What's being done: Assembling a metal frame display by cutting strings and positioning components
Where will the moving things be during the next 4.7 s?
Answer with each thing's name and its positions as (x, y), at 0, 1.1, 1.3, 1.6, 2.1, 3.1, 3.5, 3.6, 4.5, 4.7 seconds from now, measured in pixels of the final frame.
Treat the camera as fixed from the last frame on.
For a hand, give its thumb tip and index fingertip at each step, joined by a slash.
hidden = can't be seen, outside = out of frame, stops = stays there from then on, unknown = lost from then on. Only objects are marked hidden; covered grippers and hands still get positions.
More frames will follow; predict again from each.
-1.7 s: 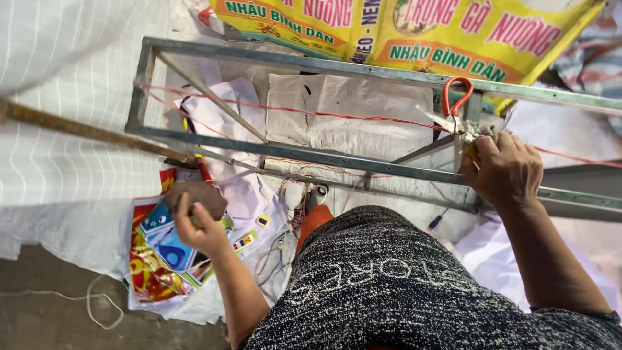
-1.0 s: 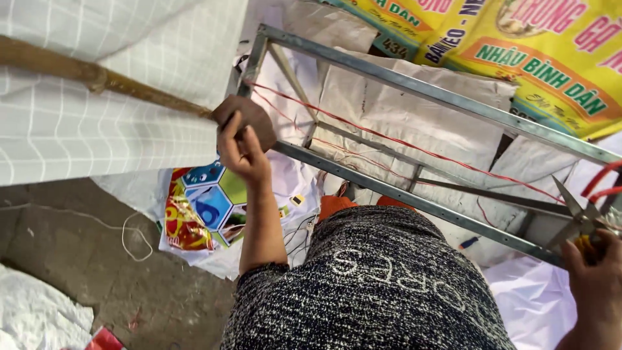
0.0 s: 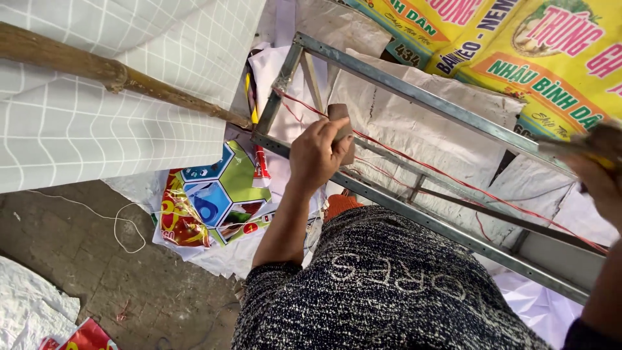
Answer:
brown sandpaper piece: (340, 128) (324, 117) (326, 116) (321, 115) (328, 117) (322, 116) stops
bunch of red-handled scissors, yellow cutter and grey glove: (593, 146) (403, 73) (392, 61) (397, 66) (395, 74) (386, 63) (393, 66) (386, 65) (387, 68) (377, 64)
left hand: (348, 136)/(345, 120) (332, 125)/(333, 116) (335, 125)/(335, 117) (329, 125)/(331, 119) (338, 127)/(336, 119) (333, 128)/(331, 121) stops
right hand: (550, 141)/(546, 141) (401, 92)/(417, 70) (390, 83)/(405, 55) (397, 86)/(406, 64) (394, 93)/(405, 64) (387, 87)/(401, 57) (393, 91)/(402, 48) (386, 88)/(396, 48) (389, 91)/(398, 51) (380, 88)/(390, 48)

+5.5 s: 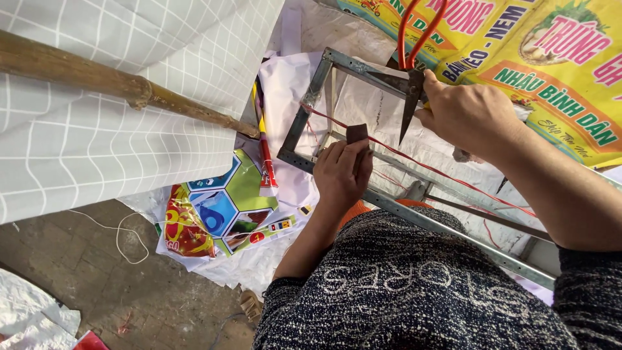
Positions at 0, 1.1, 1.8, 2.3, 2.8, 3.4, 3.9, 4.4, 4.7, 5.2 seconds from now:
bunch of red-handled scissors, yellow cutter and grey glove: (418, 87) (416, 90) (407, 84) (413, 90) (410, 89) (403, 84) (427, 101) (434, 92) (423, 98) (466, 104)
right hand: (418, 109)/(427, 68) (418, 114)/(427, 74) (410, 105)/(420, 66) (413, 121)/(425, 80) (408, 113)/(421, 73) (400, 109)/(415, 67) (428, 131)/(439, 90) (428, 115)/(446, 83) (417, 124)/(432, 87) (460, 104)/(461, 91)

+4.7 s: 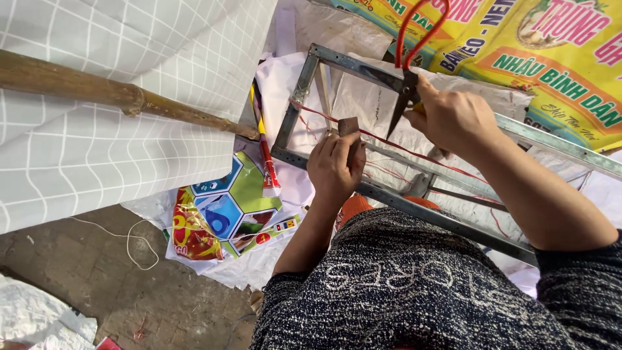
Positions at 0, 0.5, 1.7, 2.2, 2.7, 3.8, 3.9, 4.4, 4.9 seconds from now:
brown sandpaper piece: (349, 131) (349, 130) (357, 66) (320, 66) (288, 79) (348, 57) (362, 63) (353, 65) (385, 72)
bunch of red-handled scissors, yellow cutter and grey glove: (411, 88) (455, 91) (577, 116) (576, 116) (574, 113) (567, 124) stops
left hand: (361, 142)/(359, 136) (353, 143)/(353, 131) (354, 76)/(357, 65) (319, 73)/(316, 70) (280, 92)/(287, 85) (333, 69)/(347, 47) (348, 74)/(367, 63) (350, 84)/(349, 62) (372, 97)/(383, 65)
right hand: (406, 114)/(420, 77) (449, 92)/(450, 79) (586, 91)/(574, 98) (583, 90)/(570, 99) (580, 87)/(573, 93) (576, 94)/(562, 101) (575, 94)/(562, 103) (575, 96)/(556, 101) (572, 96)/(559, 108)

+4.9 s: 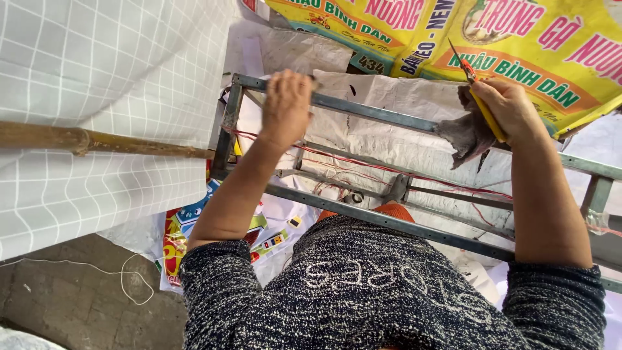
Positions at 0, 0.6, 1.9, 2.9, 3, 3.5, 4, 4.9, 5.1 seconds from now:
brown sandpaper piece: (312, 84) hidden (345, 91) (347, 96) (348, 96) hidden hidden (349, 94) (347, 94)
left hand: (304, 107)/(309, 77) (323, 120)/(316, 83) (345, 128)/(341, 96) (336, 125)/(329, 88) (344, 131)/(345, 92) (337, 121)/(330, 94) (330, 119)/(324, 92) (346, 122)/(344, 99) (345, 119)/(345, 86)

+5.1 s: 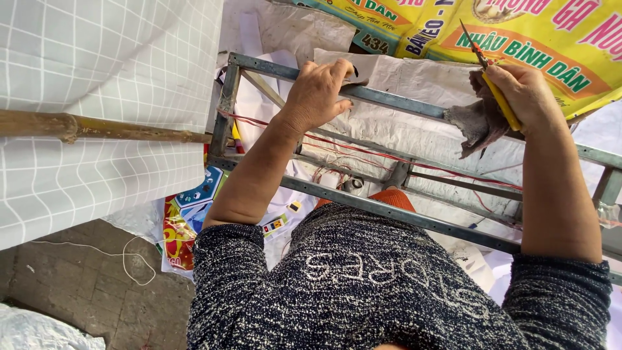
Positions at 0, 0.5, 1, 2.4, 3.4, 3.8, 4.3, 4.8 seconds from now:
brown sandpaper piece: (352, 79) (399, 96) hidden (270, 59) (336, 78) hidden hidden hidden
bunch of red-handled scissors, yellow cutter and grey glove: (491, 102) (487, 101) (482, 105) hidden (478, 97) (469, 93) (594, 75) outside
left hand: (348, 106)/(349, 70) (376, 131)/(399, 90) (349, 113)/(354, 79) (278, 77)/(293, 67) (334, 96)/(333, 82) (360, 112)/(348, 86) (402, 128)/(388, 99) (475, 156)/(468, 126)
right hand: (490, 70)/(479, 81) (484, 69)/(475, 84) (483, 69)/(475, 80) (484, 68)/(471, 73) (479, 63)/(472, 84) (468, 65)/(458, 71) outside/(604, 36) outside

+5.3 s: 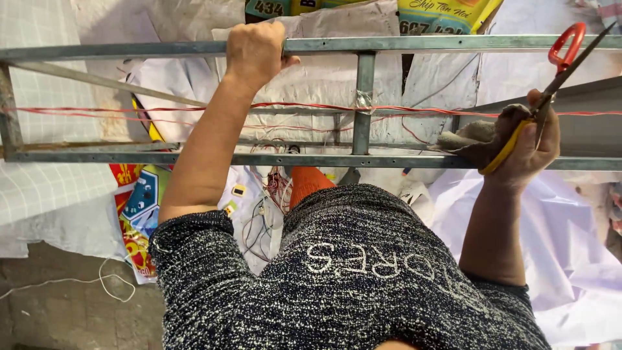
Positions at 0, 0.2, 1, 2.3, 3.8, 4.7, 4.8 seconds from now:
bunch of red-handled scissors, yellow cutter and grey glove: (520, 124) (514, 123) (509, 126) (573, 141) outside outside outside
left hand: (299, 59)/(272, 44) (322, 59)/(293, 42) (274, 60)/(250, 46) (354, 68)/(333, 56) (491, 65)/(484, 47) (507, 68)/(523, 40) (524, 49)/(538, 37)
right hand: (533, 126)/(539, 100) (526, 123)/(528, 96) (524, 117)/(522, 93) (590, 142)/(600, 117) outside (616, 149)/outside (617, 151)/outside

